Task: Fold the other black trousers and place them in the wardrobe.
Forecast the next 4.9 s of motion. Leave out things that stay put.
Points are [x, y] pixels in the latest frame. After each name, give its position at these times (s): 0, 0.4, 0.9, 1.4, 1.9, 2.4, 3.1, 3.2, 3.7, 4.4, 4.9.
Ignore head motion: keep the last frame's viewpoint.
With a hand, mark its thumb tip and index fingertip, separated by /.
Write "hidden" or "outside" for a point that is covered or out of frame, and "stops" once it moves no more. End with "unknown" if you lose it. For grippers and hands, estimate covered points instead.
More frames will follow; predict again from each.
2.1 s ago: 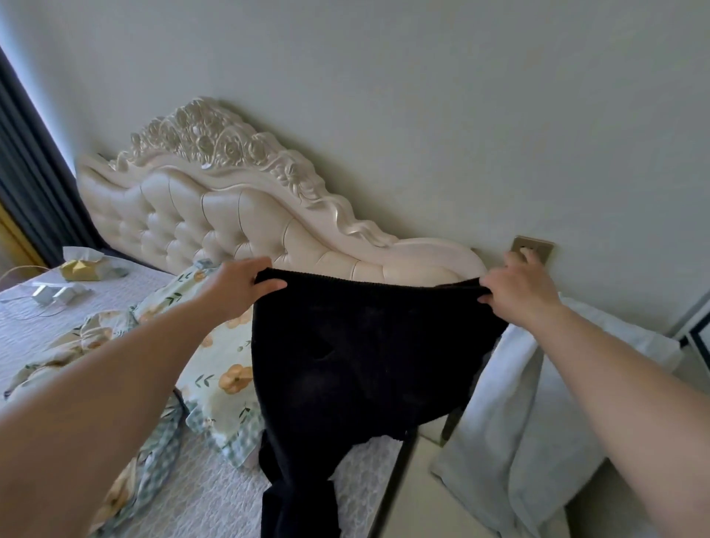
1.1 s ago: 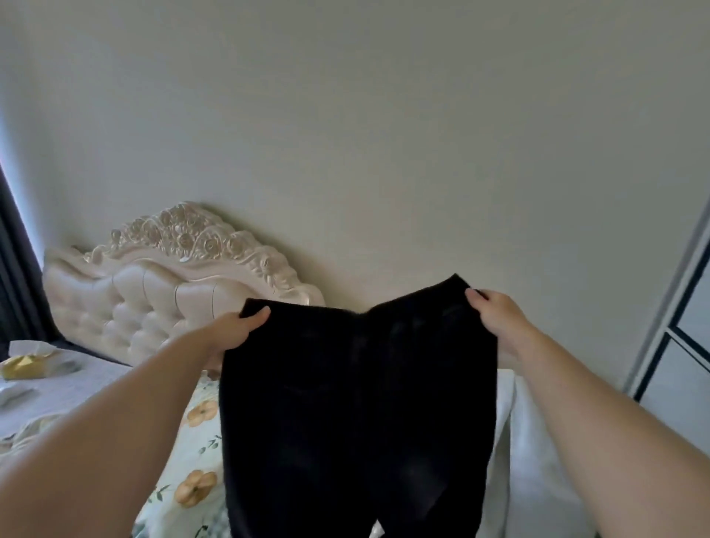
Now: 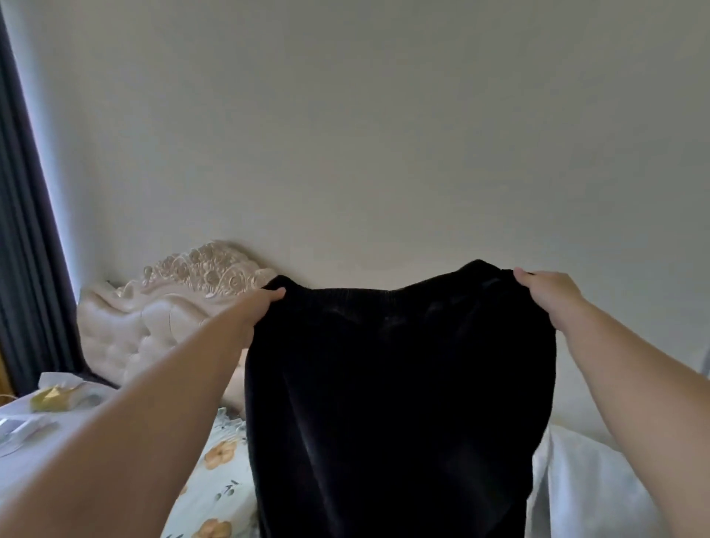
black trousers with white drawstring: [394, 410] [407, 411] [405, 410] [379, 427] [384, 417] [391, 409] [413, 351] [415, 350] [416, 345] [399, 365] [405, 392]
left hand: [292, 293]/[295, 312] [288, 305]/[289, 326] [357, 258]/[366, 282] [378, 295]/[377, 304] [358, 285]/[361, 284] [355, 253]/[372, 256] [348, 214]/[353, 236] [340, 210]/[349, 230] [383, 208]/[374, 188] [375, 231]/[350, 205] [429, 279]/[400, 262]
right hand: [511, 268]/[516, 282] [530, 278]/[507, 295] [443, 261]/[442, 272] [409, 320]/[401, 312] [424, 295]/[436, 295] [431, 304]/[425, 286] [434, 216]/[471, 221] [436, 208]/[479, 212] [455, 193]/[492, 204] [450, 237]/[483, 232] [434, 258]/[452, 238]

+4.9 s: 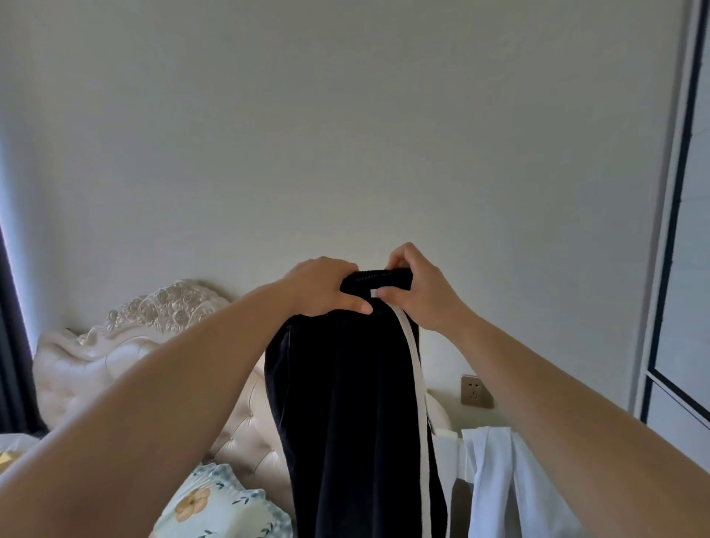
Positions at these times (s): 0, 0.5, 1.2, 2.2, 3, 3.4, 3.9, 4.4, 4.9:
black trousers with white drawstring: [357, 410] [357, 387] [338, 397] [343, 398] [344, 403] [366, 406] [369, 450] stops
left hand: [373, 306]/[348, 293] [367, 255]/[340, 245] [345, 262]/[321, 254] [292, 254]/[265, 257] [302, 343]/[230, 318] [340, 408]/[338, 406] [319, 362]/[302, 340] [341, 342]/[353, 345] [350, 315]/[339, 331]
right hand: [376, 288]/[388, 270] [413, 412]/[403, 429] [402, 437]/[396, 473] [422, 377]/[417, 378] [354, 271]/[356, 261] [382, 269]/[385, 276] [426, 341]/[445, 345] [370, 318]/[369, 322] [409, 366]/[399, 368]

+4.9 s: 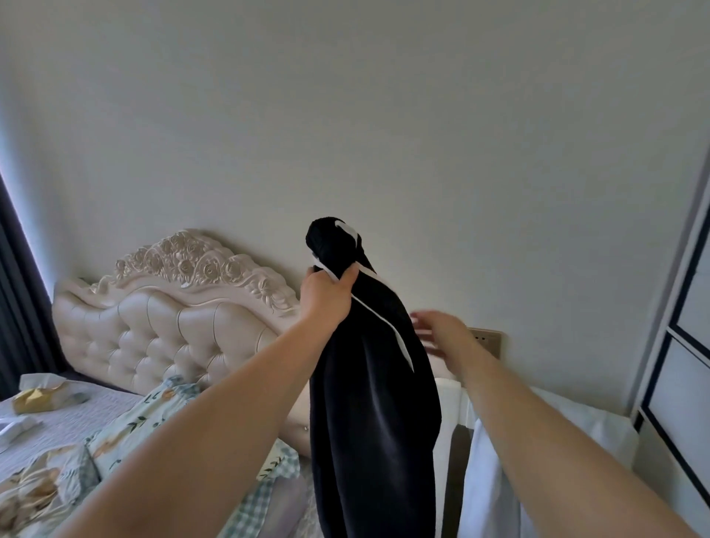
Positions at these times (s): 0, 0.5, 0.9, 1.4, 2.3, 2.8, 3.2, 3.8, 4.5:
black trousers with white drawstring: [372, 399] [372, 375] [347, 378] [333, 368] [322, 372] [331, 383] [331, 376] [296, 471] outside
left hand: [353, 261]/[341, 278] [332, 225]/[322, 235] [312, 227]/[300, 240] [287, 223]/[277, 238] [225, 231]/[221, 254] [261, 279]/[259, 276] [210, 249]/[229, 270] [232, 352]/[242, 366] outside
right hand: [414, 315]/[404, 316] [418, 400]/[409, 413] [392, 356]/[378, 385] [381, 329]/[372, 337] [355, 285]/[369, 269] [407, 309]/[410, 324] [377, 278]/[378, 289] [334, 344]/[330, 348] [102, 422]/[90, 436]

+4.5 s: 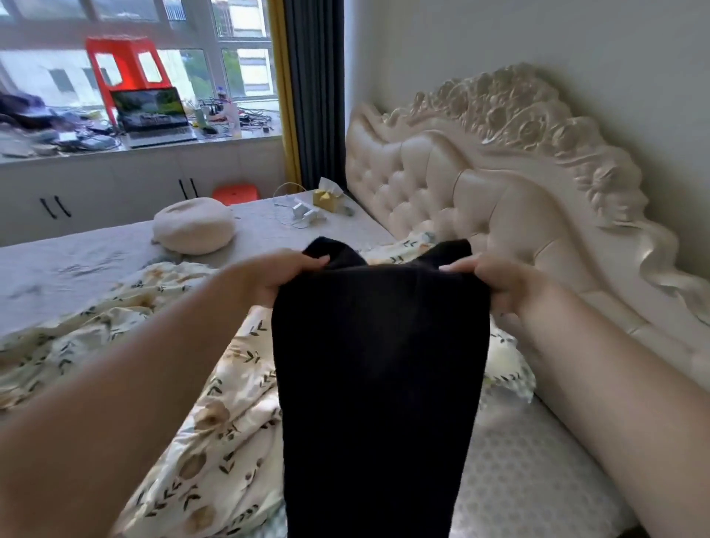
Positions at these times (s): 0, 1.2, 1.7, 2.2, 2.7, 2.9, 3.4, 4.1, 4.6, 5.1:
black trousers with white drawstring: [377, 383] [318, 406] [327, 428] [335, 451] [337, 447] [336, 449] [334, 449] [332, 452] [335, 450] [335, 439]
left hand: [329, 263]/[333, 276] [294, 460]/[277, 455] [307, 507]/[308, 507] outside outside outside outside [281, 513]/[295, 508] outside outside
right hand: [441, 276]/[433, 286] [337, 453]/[337, 454] [355, 484]/[349, 482] outside [394, 533]/outside [395, 529]/outside [387, 529]/[398, 513] [402, 481]/[393, 465] outside/[401, 536] outside

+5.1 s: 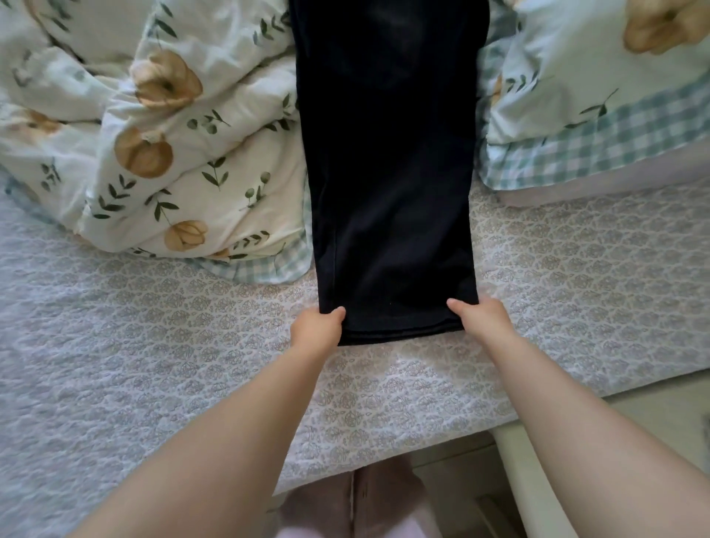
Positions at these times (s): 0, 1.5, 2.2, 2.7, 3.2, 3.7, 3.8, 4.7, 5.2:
black trousers with white drawstring: [390, 161] [396, 207] [396, 246] [398, 236] [400, 243] [400, 230] [399, 231] [399, 227] [400, 224]
left hand: [339, 308]/[330, 317] [327, 370]/[309, 340] [338, 381]/[364, 347] [342, 399]/[351, 399] [340, 406]/[345, 393] [337, 327]/[319, 318] [338, 347]/[332, 337] [334, 374]/[326, 363] [326, 357]/[314, 379]
right hand: [451, 298]/[460, 300] [463, 356]/[475, 352] [451, 380]/[420, 344] [462, 391]/[439, 377] [458, 409]/[458, 415] [447, 340]/[448, 338] [454, 354]/[453, 344] [461, 339]/[465, 335] [478, 348]/[490, 341]

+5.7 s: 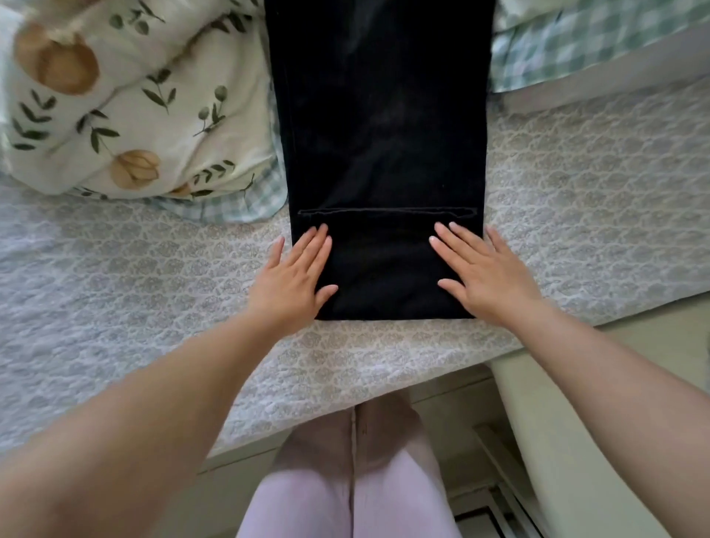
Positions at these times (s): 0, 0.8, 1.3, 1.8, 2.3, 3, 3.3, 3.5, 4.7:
black trousers with white drawstring: [384, 158] [384, 148] [382, 157] [380, 145] [379, 150] [381, 160] [379, 150] [384, 160] [385, 201]
left hand: [336, 281]/[326, 233] [315, 325]/[333, 290] [321, 361]/[313, 351] [316, 292]/[305, 282] [358, 286]/[351, 241] [356, 308]/[350, 255] [315, 302]/[334, 265] [304, 355]/[329, 343] [291, 215]/[265, 218]
right hand: [439, 278]/[436, 232] [465, 321]/[431, 280] [477, 351]/[468, 356] [459, 278]/[468, 274] [410, 274]/[418, 227] [443, 297]/[423, 251] [457, 298]/[427, 256] [472, 355]/[430, 327] [473, 233]/[480, 238]

